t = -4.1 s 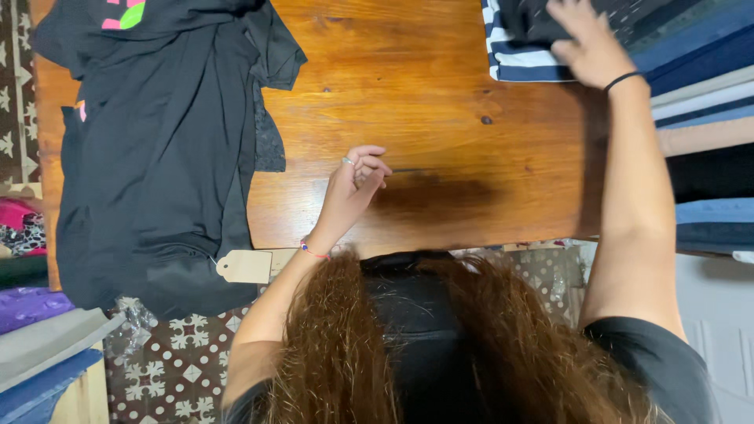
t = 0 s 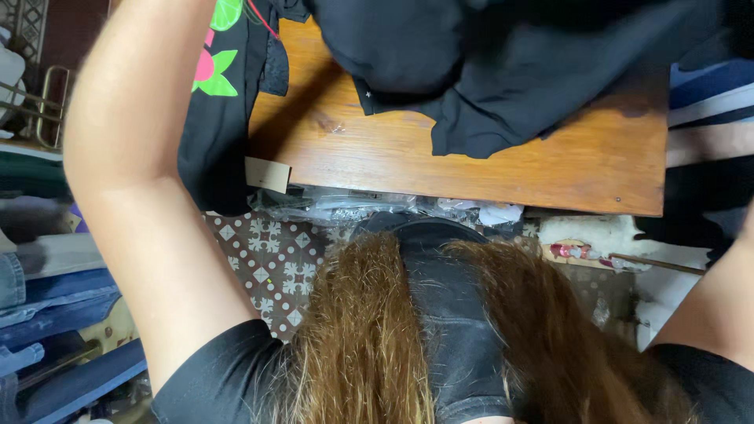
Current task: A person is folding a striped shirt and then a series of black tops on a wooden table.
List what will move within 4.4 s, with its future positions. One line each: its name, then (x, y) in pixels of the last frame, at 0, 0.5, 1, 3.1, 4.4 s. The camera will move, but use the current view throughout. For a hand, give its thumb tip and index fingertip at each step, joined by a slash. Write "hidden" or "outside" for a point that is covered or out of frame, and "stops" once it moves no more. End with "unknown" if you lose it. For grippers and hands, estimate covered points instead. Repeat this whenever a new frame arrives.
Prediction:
black tank top with small stars: hidden hidden (448, 92) (429, 115) (406, 116)

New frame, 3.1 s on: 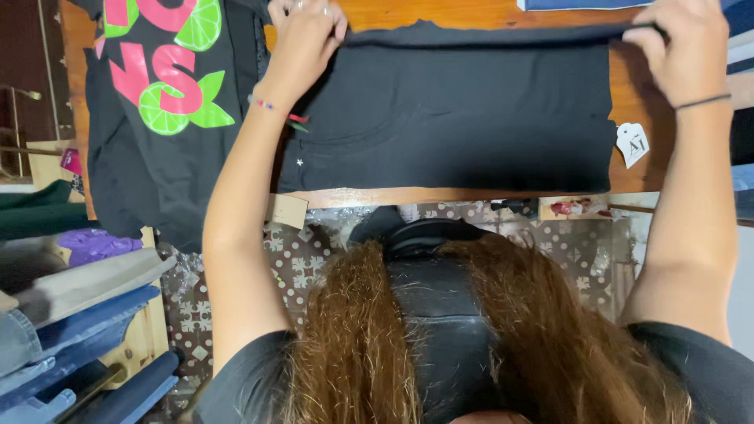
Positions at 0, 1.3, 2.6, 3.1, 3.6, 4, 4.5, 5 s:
black tank top with small stars: (454, 112) (436, 117) (467, 132) (531, 128) outside outside outside outside
black T-shirt with pink and green lemon print: (165, 82) (165, 82) (165, 82) (165, 82) (165, 82) (165, 82) (158, 88) (206, 89)
left hand: (330, 31)/(340, 44) (478, 147)/(468, 81) (426, 148)/(402, 88) (438, 149)/(422, 93) (444, 164)/(446, 142) (389, 152)/(393, 134) (245, 118)/(219, 114) outside
right hand: (626, 27)/(633, 32) (542, 122)/(558, 89) (505, 136)/(514, 100) (572, 123)/(550, 117) outside (545, 42)/outside (506, 105)/(493, 81) (357, 60)/(286, 3)

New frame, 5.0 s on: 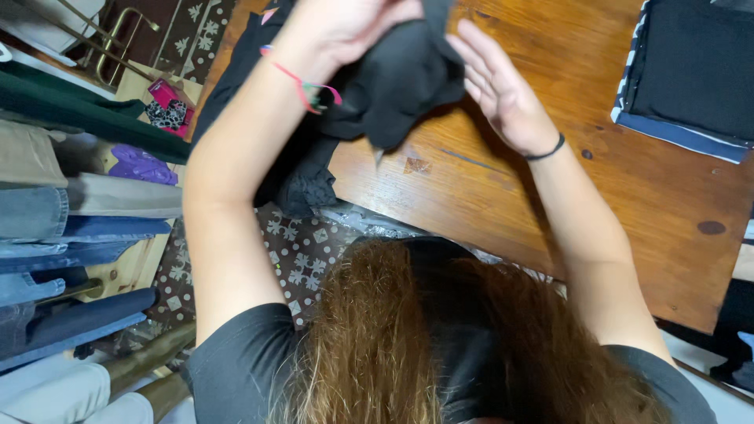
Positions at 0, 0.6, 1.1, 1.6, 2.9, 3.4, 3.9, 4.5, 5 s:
black T-shirt with pink and green lemon print: (395, 77) (528, 144) (591, 124) (574, 104) (512, 148) (516, 162) (519, 176) (520, 147) (512, 142)
left hand: (461, 2)/(475, 10) (465, 132)/(465, 83) outside (344, 23)/(356, 8) (258, 174)/(268, 157) (213, 8)/outside (272, 195)/(291, 193) (339, 60)/(346, 31) (333, 145)/(365, 118)
right hand: (515, 101)/(464, 40) (592, 202)/(596, 160) unknown

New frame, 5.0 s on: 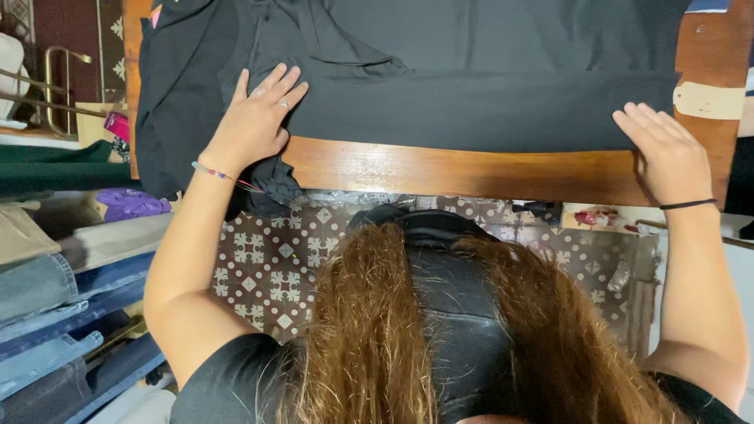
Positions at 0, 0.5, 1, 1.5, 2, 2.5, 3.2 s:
black T-shirt with pink and green lemon print: (465, 71) (479, 61) (477, 89) (483, 106) (469, 104) (468, 102) (471, 90)
left hand: (283, 133)/(306, 92) (237, 106)/(280, 70) (298, 171)/(309, 151) (377, 49)/(365, 56) (317, 28)/(297, 33) (308, 64)/(318, 41) (393, 169)/(397, 115)
right hand: (654, 144)/(617, 118) (732, 136)/(680, 110) (673, 165)/(637, 151) (362, 93)/(367, 68) (396, 48)/(389, 52) (395, 59)/(393, 49) (532, 140)/(556, 99)

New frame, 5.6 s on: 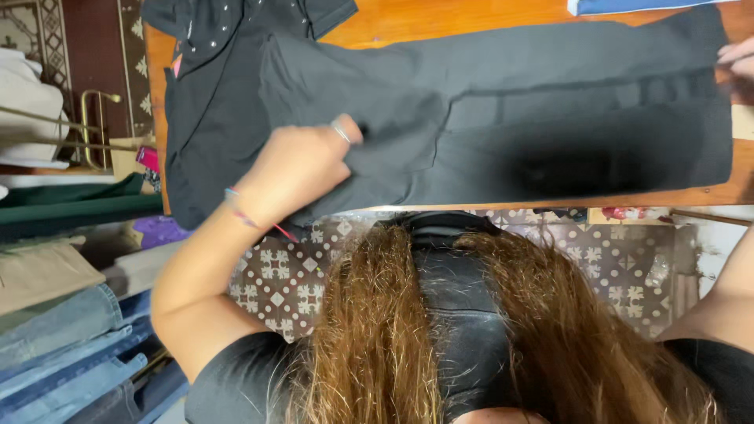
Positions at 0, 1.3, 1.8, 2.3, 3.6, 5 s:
black T-shirt with pink and green lemon print: (495, 118) (495, 146) (505, 131) (498, 135) (437, 136) (468, 147)
left hand: (337, 166)/(347, 143) (347, 116)/(357, 95) (425, 161)/(434, 122) (527, 165)/(537, 141) (522, 140)/(496, 100) (433, 161)/(414, 117)
right hand: (683, 75)/(658, 69) (431, 118)/(433, 80) (645, 86)/(689, 48) (668, 94)/(691, 60) (544, 152)/(541, 107) (501, 143)/(491, 126)

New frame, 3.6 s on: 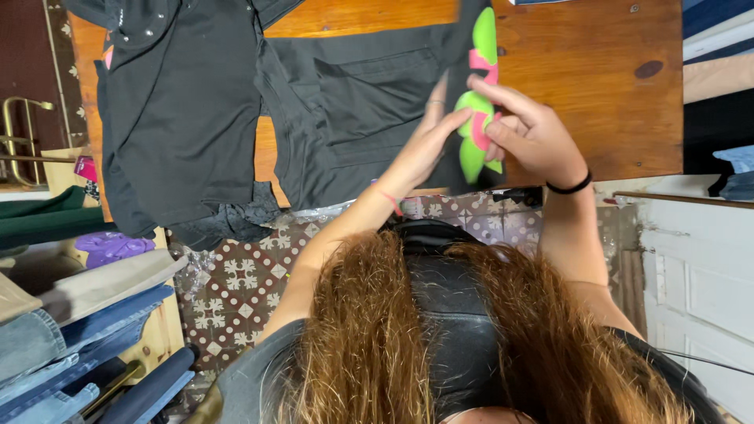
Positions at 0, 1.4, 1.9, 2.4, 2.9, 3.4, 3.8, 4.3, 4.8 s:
black T-shirt with pink and green lemon print: (389, 112) (421, 123) outside outside outside stops
black short-sleeved top with studded neckline: (179, 106) (179, 106) (179, 106) (165, 110) (191, 111) (417, 90) (503, 106) (559, 11) outside
left hand: (471, 115)/(445, 80) (389, 141)/(367, 99) (388, 133)/(386, 108) (271, 140)/(239, 114) (280, 114)/(281, 115) (380, 133)/(385, 132) (400, 141)/(405, 119) outside outside
right hand: (492, 122)/(486, 79) (453, 121)/(442, 106) outside unknown

